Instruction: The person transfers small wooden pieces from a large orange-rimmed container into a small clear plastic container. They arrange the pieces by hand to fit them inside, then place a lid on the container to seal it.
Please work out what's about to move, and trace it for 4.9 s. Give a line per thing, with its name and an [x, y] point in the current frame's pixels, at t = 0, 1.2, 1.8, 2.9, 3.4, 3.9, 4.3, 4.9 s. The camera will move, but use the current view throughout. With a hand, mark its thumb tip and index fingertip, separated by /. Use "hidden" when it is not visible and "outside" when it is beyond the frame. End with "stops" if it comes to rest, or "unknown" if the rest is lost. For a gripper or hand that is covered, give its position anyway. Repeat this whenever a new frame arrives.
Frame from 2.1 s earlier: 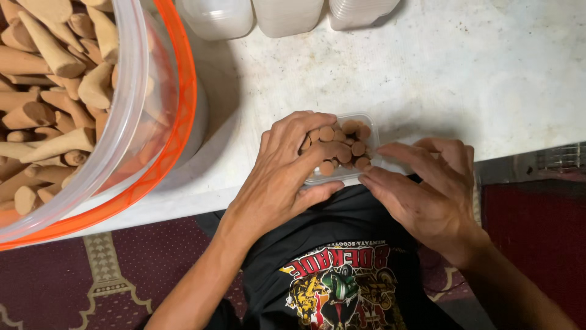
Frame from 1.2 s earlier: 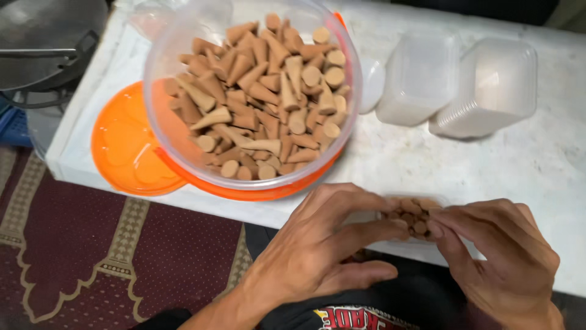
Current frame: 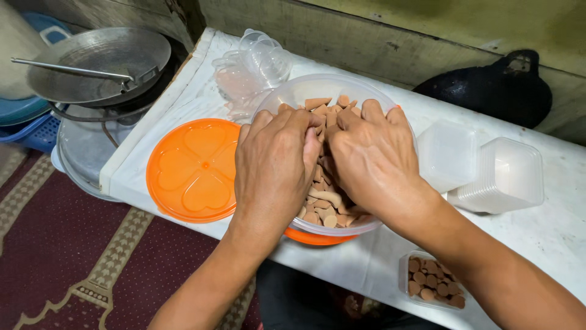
small clear plastic container: [434, 282] [453, 285] stops
brown wooden cone: hidden [475, 304] [464, 302] [451, 301] [438, 297] [439, 299] [438, 301] hidden
left hand: [311, 136]/[314, 126] [447, 286]/[454, 257] [432, 282]/[452, 258] [432, 289]/[456, 264] [425, 288]/[454, 262] [435, 271]/[451, 263] [433, 270]/[449, 262] [449, 299]/[452, 257]
right hand: [344, 142]/[346, 147] [469, 307]/[488, 309] [456, 303]/[470, 308] [450, 308]/[454, 305] [445, 307]/[444, 303] [438, 307]/[443, 301] [437, 310]/[442, 304] [472, 309]/[489, 288]

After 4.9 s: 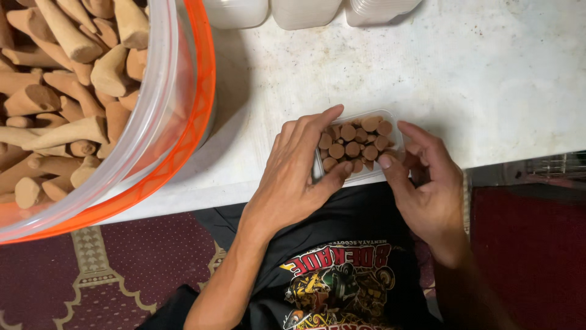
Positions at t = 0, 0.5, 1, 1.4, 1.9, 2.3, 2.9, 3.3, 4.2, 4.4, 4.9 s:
left hand: [348, 168]/[342, 112] [345, 169]/[346, 112] [352, 143]/[349, 103] [361, 161]/[350, 103] [344, 135]/[343, 103] [331, 154]/[331, 111] [322, 143]/[331, 109] [325, 142]/[332, 109] [355, 148]/[344, 106] [355, 147]/[344, 105] [344, 124]/[352, 124]
right hand: [384, 160]/[401, 125] [382, 154]/[391, 124] [386, 157]/[387, 128] [381, 159]/[390, 129] [371, 159]/[369, 153] [358, 161]/[349, 150] [357, 163]/[358, 147] [349, 187]/[360, 164] [382, 156]/[387, 156] [384, 155]/[387, 153] [361, 154]/[365, 133]

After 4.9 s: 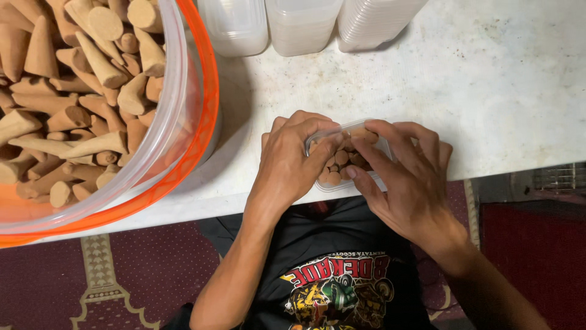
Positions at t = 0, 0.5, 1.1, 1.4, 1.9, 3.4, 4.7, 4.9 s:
small clear plastic container: [348, 154] [360, 150] [357, 152] [359, 165] [348, 175] [283, 199] [338, 173] [339, 168]
tan wooden cone: hidden hidden hidden hidden hidden hidden [376, 157] [362, 154]
left hand: [334, 137]/[342, 138] [355, 120]/[370, 126] [343, 129]/[361, 124] [345, 157]/[354, 137] [343, 164]/[352, 145] outside [334, 151]/[344, 138] [331, 159]/[332, 153]
right hand: [351, 165]/[354, 146] [363, 153]/[365, 128] [367, 126]/[369, 116] [372, 149]/[367, 130] [363, 162]/[361, 141] [106, 63]/[136, 64] [390, 166]/[397, 148] [373, 163]/[378, 151]

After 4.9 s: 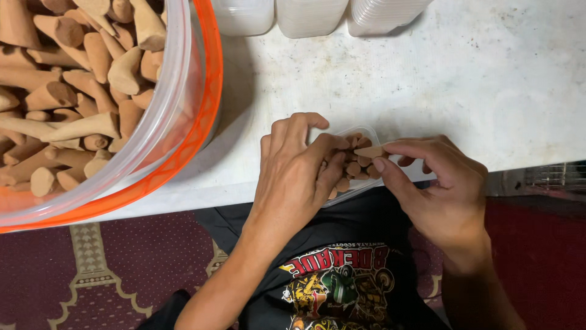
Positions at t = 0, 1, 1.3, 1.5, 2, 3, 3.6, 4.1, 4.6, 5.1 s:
tan wooden cone: [371, 151] [354, 148] [356, 149] [356, 150] [354, 152] [357, 153] [356, 156] [360, 155] [363, 154] [365, 155]
left hand: [338, 156]/[339, 149] [341, 156]/[352, 145] [345, 139]/[356, 139] [345, 134]/[357, 137] [344, 134]/[351, 149] [341, 163]/[341, 168] [335, 171]/[344, 168] [354, 140]/[361, 133] [348, 139]/[359, 139] [354, 137]/[360, 143]
right hand: [382, 161]/[388, 149] [358, 160]/[354, 155] [372, 155]/[360, 143] [359, 160]/[362, 146] [364, 160]/[353, 146] [365, 161]/[362, 145] [364, 164]/[359, 149] [361, 160]/[364, 151] [365, 163]/[367, 151] [380, 162]/[374, 145]

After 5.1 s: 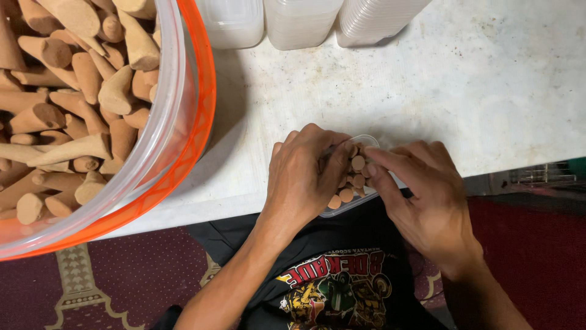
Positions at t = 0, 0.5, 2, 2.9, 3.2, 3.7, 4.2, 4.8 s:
left hand: [346, 144]/[353, 150] [344, 146]/[352, 146] [345, 174]/[347, 173] [326, 161]/[335, 146] [325, 159]/[336, 148] [329, 157]/[342, 153] [329, 158]/[345, 151] [314, 153]/[326, 130]
right hand: [373, 169]/[366, 152] [373, 171]/[367, 154] [370, 166]/[367, 157] [362, 163]/[364, 157] [363, 161]/[368, 149] [362, 163]/[363, 158] [364, 162]/[361, 151] [373, 161]/[375, 139]

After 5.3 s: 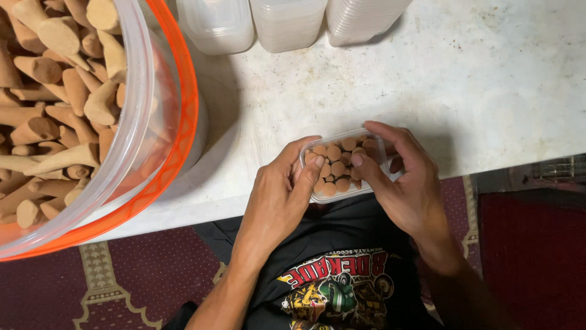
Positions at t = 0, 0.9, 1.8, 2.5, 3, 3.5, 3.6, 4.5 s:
left hand: [318, 160]/[322, 142] [341, 185]/[312, 137] [313, 152]/[329, 142] [302, 157]/[323, 141] [351, 140]/[351, 129] [356, 133]/[356, 138] [361, 134]/[357, 139] [343, 142]/[345, 142]
right hand: [358, 159]/[366, 127] [365, 184]/[372, 137] [344, 174]/[342, 160] [324, 175]/[318, 168] [378, 155]/[383, 128] [363, 154]/[373, 128] [362, 155]/[372, 128] [367, 144]/[368, 130]

